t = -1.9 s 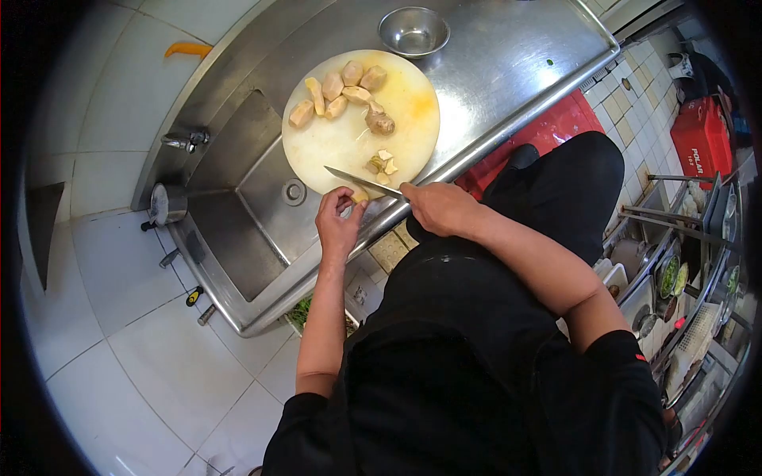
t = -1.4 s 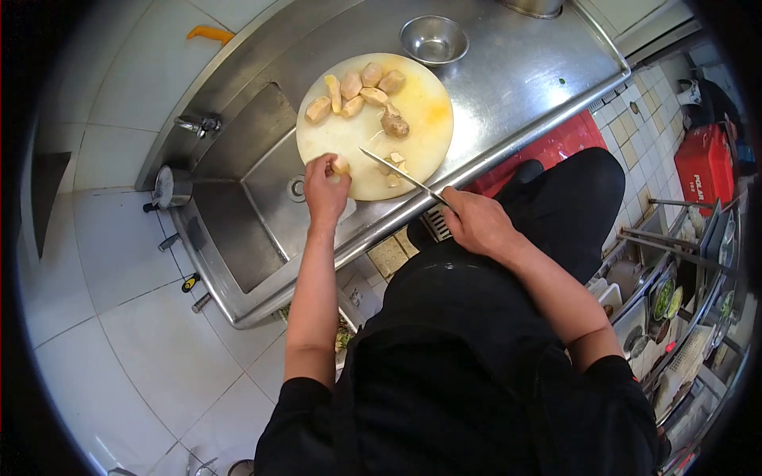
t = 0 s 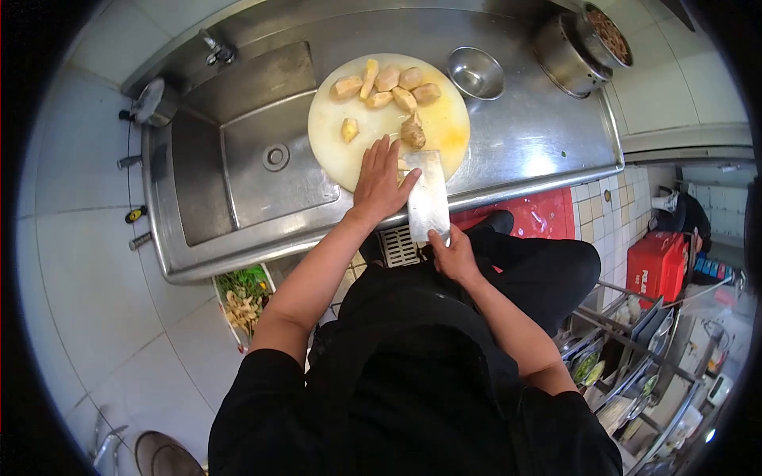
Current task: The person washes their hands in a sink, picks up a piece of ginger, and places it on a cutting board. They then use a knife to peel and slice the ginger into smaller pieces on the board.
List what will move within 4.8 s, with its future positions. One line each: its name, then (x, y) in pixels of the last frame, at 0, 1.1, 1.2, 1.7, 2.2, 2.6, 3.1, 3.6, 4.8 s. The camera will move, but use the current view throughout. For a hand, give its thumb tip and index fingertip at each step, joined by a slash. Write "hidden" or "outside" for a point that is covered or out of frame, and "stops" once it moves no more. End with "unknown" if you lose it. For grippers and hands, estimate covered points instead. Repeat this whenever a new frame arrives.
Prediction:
steel cleaver with wooden handle: (429, 202) (376, 188) (454, 144) (554, 150) (483, 173) (427, 189) (419, 186) (415, 167) (414, 186)
large knobby ginger piece: (412, 132) (412, 132) (412, 132) (406, 131) (390, 177) (393, 176) (392, 170) stops
left hand: (417, 172)/(396, 141) (202, 264)/(175, 264) (258, 206)/(240, 192) (422, 143)/(411, 125) (394, 196)/(383, 166) (399, 192)/(395, 164) (406, 184)/(393, 163) (398, 183)/(388, 160) (393, 179)/(386, 158)
right hand: (432, 232)/(430, 229) (413, 221)/(405, 208) (475, 190)/(469, 181) (549, 184)/(542, 188) (498, 220)/(499, 215) (449, 244)/(452, 237) (446, 245)/(446, 232) (441, 220)/(439, 209) (441, 244)/(440, 232)

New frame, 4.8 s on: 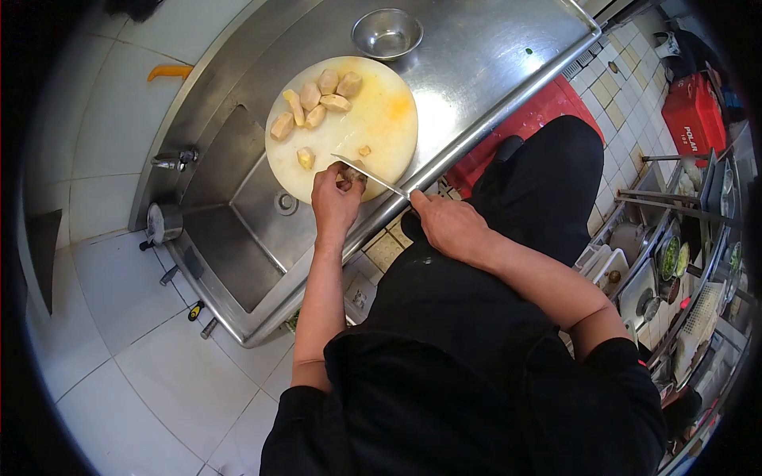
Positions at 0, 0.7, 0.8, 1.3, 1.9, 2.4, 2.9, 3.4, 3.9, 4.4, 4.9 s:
steel cleaver with wooden handle: (375, 178) (378, 168) (377, 174) (386, 184) (381, 185) (373, 186) (369, 189) (367, 188) (356, 182) (350, 166) (374, 164)
large knobby ginger piece: (354, 174) (348, 182) (348, 180) (350, 184) (350, 182) (352, 190) (345, 191) (344, 189) (342, 187) (348, 186) (337, 183)
left hand: (360, 180)/(346, 165) (349, 192)/(339, 174) (351, 188)/(341, 171) (349, 193)/(345, 180) (355, 185)/(343, 176) (355, 194)/(342, 183) (347, 194)/(338, 181) (354, 189)/(339, 177) (353, 189)/(338, 179) (350, 197)/(337, 187) (333, 193)/(323, 178)
right hand: (429, 217)/(425, 206) (425, 203)/(422, 192) (428, 210)/(424, 198) (438, 219)/(433, 207) (433, 222)/(431, 210) (418, 219)/(417, 208) (425, 221)/(422, 208) (422, 224)/(416, 208) (408, 215)/(402, 202) (391, 201)/(389, 189) (415, 202)/(414, 191)

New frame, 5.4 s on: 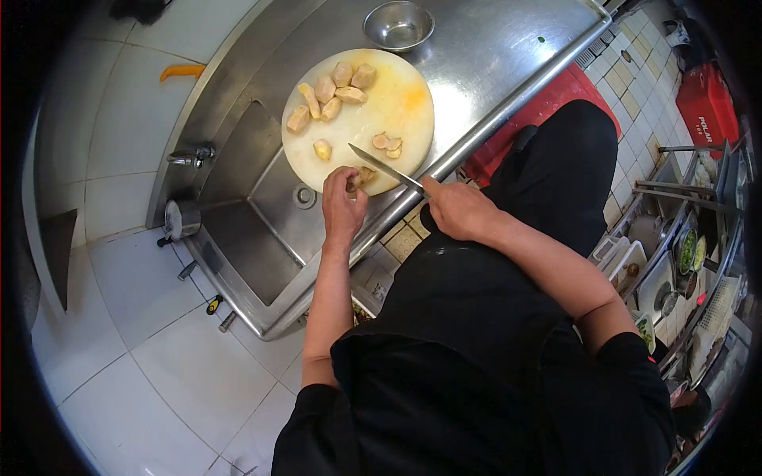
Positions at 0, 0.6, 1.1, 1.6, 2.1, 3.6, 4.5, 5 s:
steel cleaver with wooden handle: (389, 170) (381, 173) (380, 166) (391, 169) (376, 196) (378, 184) (374, 186) (376, 170)
large knobby ginger piece: (363, 177) (359, 176) (362, 174) (359, 187) (357, 186) (360, 191) (358, 193) (361, 184)
left hand: (358, 190)/(354, 170) (363, 181)/(359, 167) (364, 180)/(360, 168) (357, 201)/(352, 187) stops
right hand: (438, 203)/(435, 192) (437, 206)/(434, 195) (431, 196)/(427, 184) (443, 198)/(437, 187) (440, 219)/(429, 203) (441, 205)/(429, 189) (435, 210)/(423, 194) (424, 189)/(414, 175)

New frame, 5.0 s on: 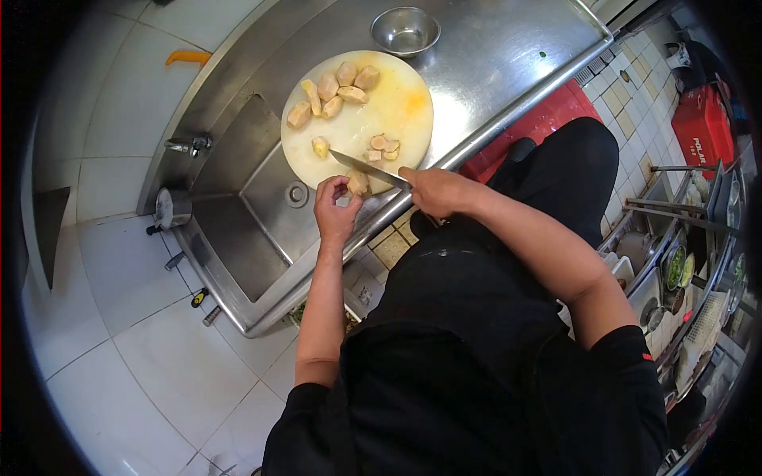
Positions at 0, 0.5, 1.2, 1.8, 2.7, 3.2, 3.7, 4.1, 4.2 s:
steel cleaver with wooden handle: (373, 170) (382, 174) (382, 188) (386, 175) (363, 180) (388, 156) (382, 175) (384, 186) (384, 186)
right hand: (419, 191)/(410, 177) (428, 203)/(420, 186) (438, 217)/(430, 202) (428, 197)/(418, 182) (418, 204)/(409, 191) (429, 188)/(429, 176) (429, 204)/(428, 194) (441, 216)/(439, 204) (441, 217)/(439, 205)

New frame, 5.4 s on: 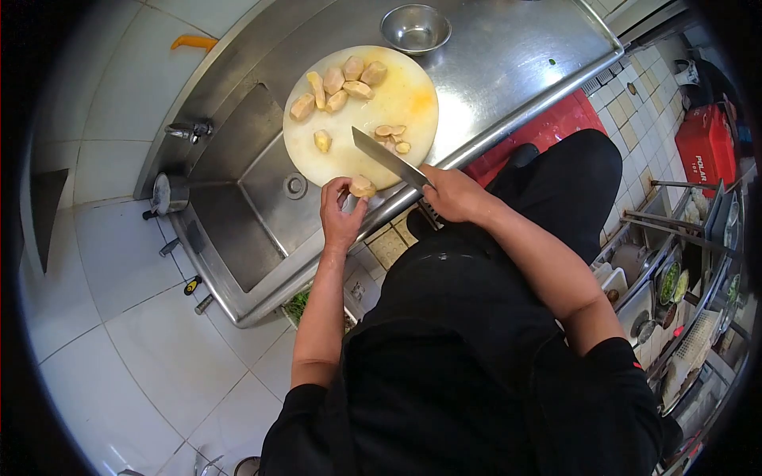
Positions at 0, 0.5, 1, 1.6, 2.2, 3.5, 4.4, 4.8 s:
steel cleaver with wooden handle: (392, 161) (391, 180) (388, 173) (389, 166) (383, 184) (404, 178) (429, 145) (396, 181)
large knobby ginger piece: (362, 187) (362, 176) (364, 177) (366, 183) (363, 186) (319, 120) stops
pile of ginger peel scraps: (392, 138) (392, 138) (392, 138) (392, 138) (392, 138) (392, 138) (400, 141) (352, 232)
left hand: (367, 197)/(353, 180) (374, 180)/(356, 167) (374, 180)/(357, 168) (370, 192)/(357, 174) (372, 195)/(357, 179) (313, 114)/(308, 129) (421, 147)/(384, 109) (374, 162)/(357, 144)
right hand: (428, 189)/(423, 177) (445, 211)/(443, 200) (436, 203)/(431, 189) (421, 191)/(415, 181) (437, 212)/(433, 199) (454, 211)/(449, 189) (442, 174)/(445, 170) (400, 204)/(404, 196)

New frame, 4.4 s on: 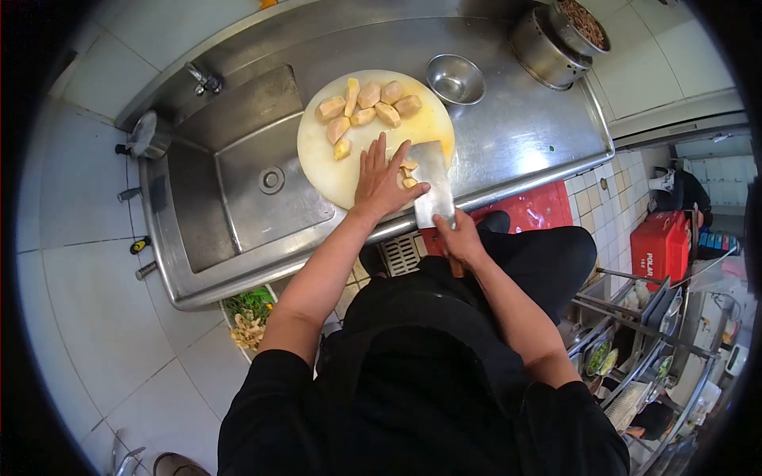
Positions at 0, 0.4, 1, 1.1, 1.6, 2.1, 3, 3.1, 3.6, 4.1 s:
steel cleaver with wooden handle: (432, 188) (392, 210) (256, 332) (265, 313) (473, 164) (532, 168) (500, 156) (496, 156) (430, 191) (415, 195)
small peeled ginger piece: (342, 149) (342, 149) (342, 149) (342, 149) (342, 149) (342, 149) (367, 153) (366, 152) (362, 147) (362, 147)
large knobby ginger piece: (338, 129) (338, 129) (338, 129) (338, 129) (338, 129) (315, 123) (392, 177) (392, 177) (388, 185) (379, 193)
pile of ginger peel scraps: (408, 175) (337, 243) (248, 336) (259, 334) hidden hidden hidden hidden hidden hidden
left hand: (427, 188)/(406, 141) (381, 186)/(371, 163) (227, 333)/(211, 329) (228, 341)/(215, 343) (327, 165)/(317, 156) (310, 122)/(322, 129) (375, 157)/(370, 146) (360, 144)/(357, 133) (396, 197)/(393, 176) (399, 195)/(388, 178)
right hand: (437, 217)/(437, 215) (391, 234)/(393, 226) (286, 330)/(290, 317) (296, 316)/(298, 304) (488, 199)/(484, 197) (531, 202)/(529, 199) (502, 188)/(503, 191) (498, 189)/(499, 191) (453, 238)/(452, 229) (444, 250)/(448, 241)

